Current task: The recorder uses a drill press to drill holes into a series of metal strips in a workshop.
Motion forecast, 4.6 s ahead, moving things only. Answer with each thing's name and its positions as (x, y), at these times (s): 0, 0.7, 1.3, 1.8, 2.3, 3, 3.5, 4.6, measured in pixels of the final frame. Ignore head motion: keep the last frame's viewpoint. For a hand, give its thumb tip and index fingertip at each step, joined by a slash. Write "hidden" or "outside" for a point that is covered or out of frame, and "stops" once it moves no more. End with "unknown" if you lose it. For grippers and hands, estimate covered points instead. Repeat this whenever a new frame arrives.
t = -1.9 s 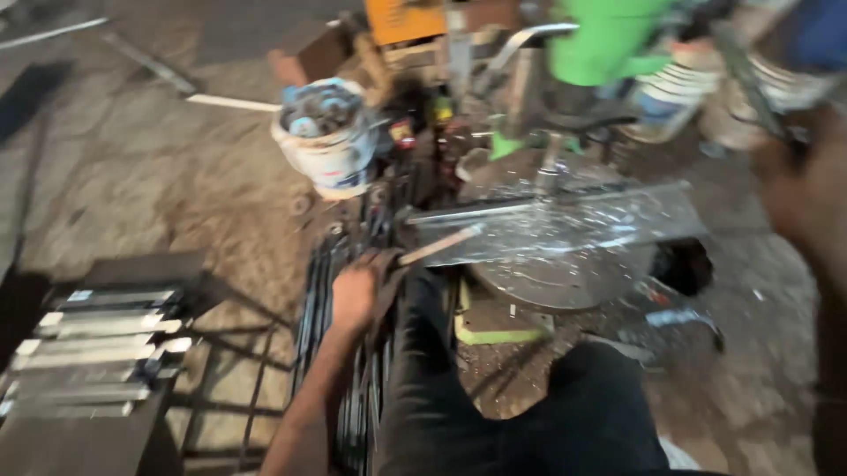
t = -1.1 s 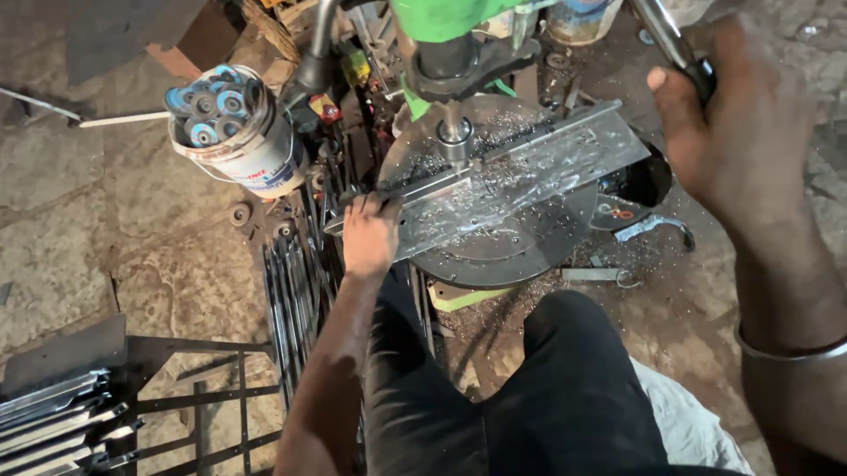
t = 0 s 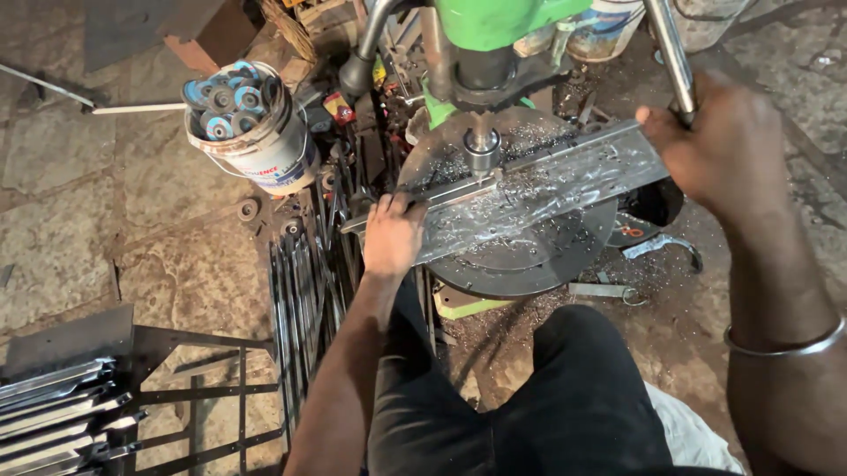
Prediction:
drill press feed handle with black grips: (672, 56) (654, 61) (642, 54) (614, 39) (609, 14) (594, 3) outside (684, 24)
left hand: (420, 223)/(425, 202) (421, 220)/(423, 203) (423, 217)/(419, 207) (417, 214)/(417, 207) (411, 218)/(415, 203) (407, 216)/(414, 202) (410, 220)/(415, 202) (413, 229)/(405, 215)
right hand: (645, 118)/(690, 122) (634, 120)/(669, 130) (619, 110)/(653, 128) (585, 84)/(610, 100) (589, 7)/(583, 4) (559, 6)/(571, 11) (568, 23)/(581, 5) (708, 91)/(724, 77)

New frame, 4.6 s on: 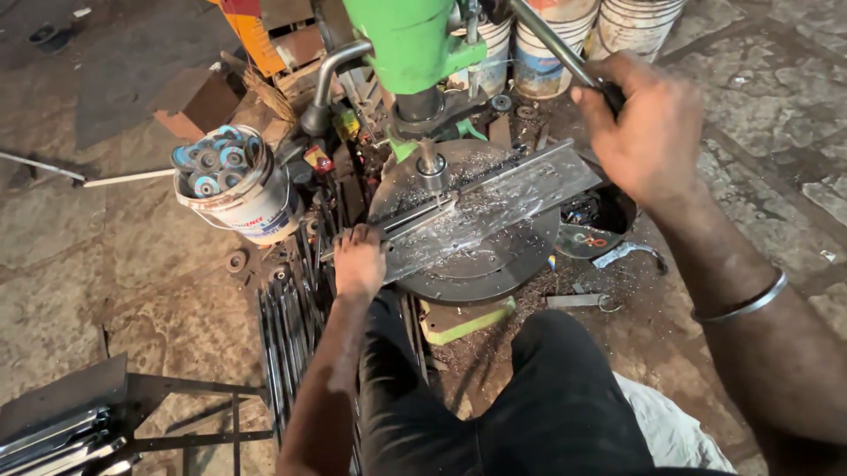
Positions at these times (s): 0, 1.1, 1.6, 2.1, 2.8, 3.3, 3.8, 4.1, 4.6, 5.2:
short metal strip: (402, 225) (426, 211) (431, 212) (427, 212) (433, 213) (435, 212) (432, 206) (434, 207) (432, 207) (437, 214)
drill press feed handle with black grips: (556, 46) (556, 50) (554, 53) (542, 57) (547, 55) (543, 71) (516, 60) (523, 45) (528, 17) (559, 69)
left hand: (386, 246)/(377, 234) (396, 237)/(389, 230) (398, 234)/(390, 229) (394, 236)/(387, 231) (396, 236)/(390, 232) stops
right hand: (584, 93)/(594, 82) (578, 95)/(588, 85) (573, 101)/(588, 84) (556, 128)/(572, 103) (562, 128)/(581, 108) (552, 129)/(561, 117) (511, 100)/(519, 88) (497, 66)/(502, 50) (498, 49)/(493, 48) (561, 134)/(583, 115)

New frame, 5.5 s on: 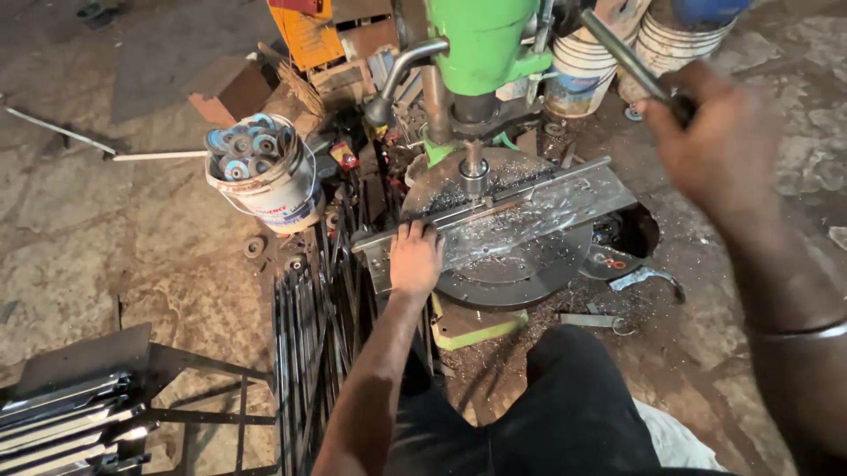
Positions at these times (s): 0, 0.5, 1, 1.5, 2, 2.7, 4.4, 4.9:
short metal strip: (470, 218) (463, 237) (401, 278) (434, 254) (428, 251) (439, 227) (444, 224) (437, 226)
drill press feed handle with black grips: (629, 62) (619, 70) (617, 70) (626, 64) (625, 72) (617, 77) (605, 91) (598, 73)
left hand: (444, 239)/(432, 226) (437, 258)/(424, 248) (431, 283)/(429, 275) (457, 253)/(475, 256) (424, 258)/(417, 247) (429, 242)/(426, 232) (434, 243)/(429, 231) (439, 233)/(434, 226)
right hand: (649, 100)/(673, 88) (633, 120)/(657, 105) (635, 121)/(659, 113) (639, 120)/(663, 120) (644, 125)/(668, 120) (636, 133)/(664, 126) (604, 148)/(628, 146) unknown

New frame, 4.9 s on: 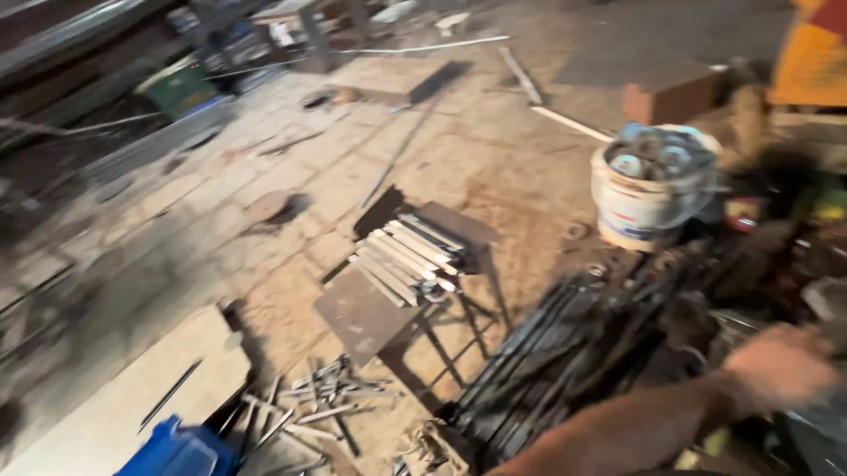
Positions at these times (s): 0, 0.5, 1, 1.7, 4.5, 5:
short metal strip: (819, 356) (807, 350) (795, 344) (794, 350) hidden hidden
short metal strip: hidden hidden hidden hidden (338, 293) (438, 375)
left hand: (805, 365)/(803, 353) (800, 379)/(803, 363) (759, 358)/(761, 342) (763, 352)/(756, 340) (358, 307)/(346, 311) (454, 444)/(450, 422)

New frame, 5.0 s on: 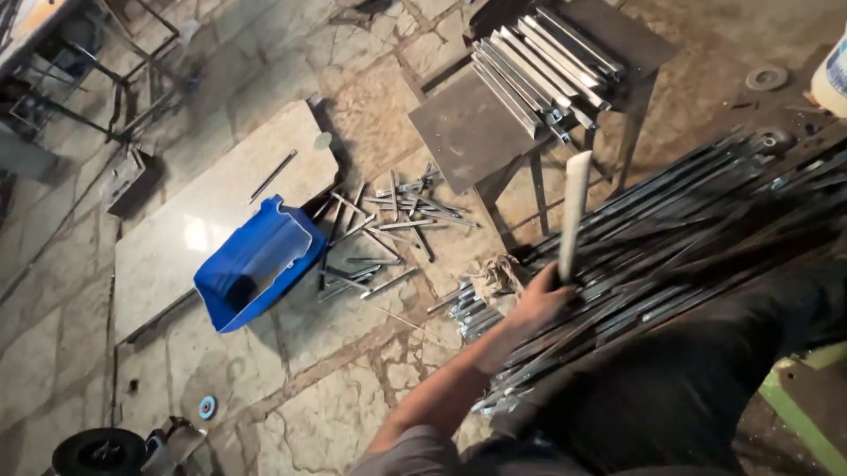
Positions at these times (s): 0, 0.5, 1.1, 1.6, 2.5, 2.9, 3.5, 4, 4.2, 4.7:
short metal strip: (573, 222) outside outside outside outside outside outside outside outside outside
left hand: (572, 289)/(571, 269) outside outside outside outside outside outside outside outside outside

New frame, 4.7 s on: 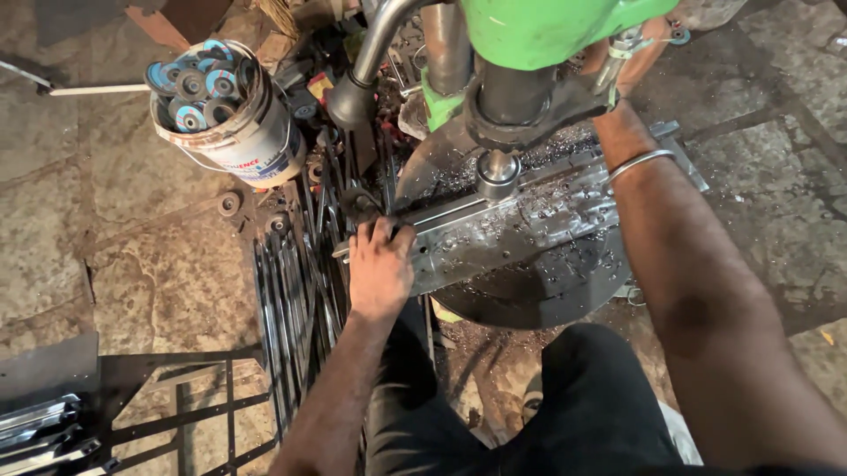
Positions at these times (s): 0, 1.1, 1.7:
short metal strip: (443, 218) (447, 235) (452, 271)
drill press feed handle with black grips: (648, 29) (826, 78) (785, 82)
left hand: (403, 258)/(409, 238) (419, 263)/(405, 246) (413, 299)/(413, 305)
right hand: (586, 16)/(606, 26) (810, 153)/outside (788, 176)/outside

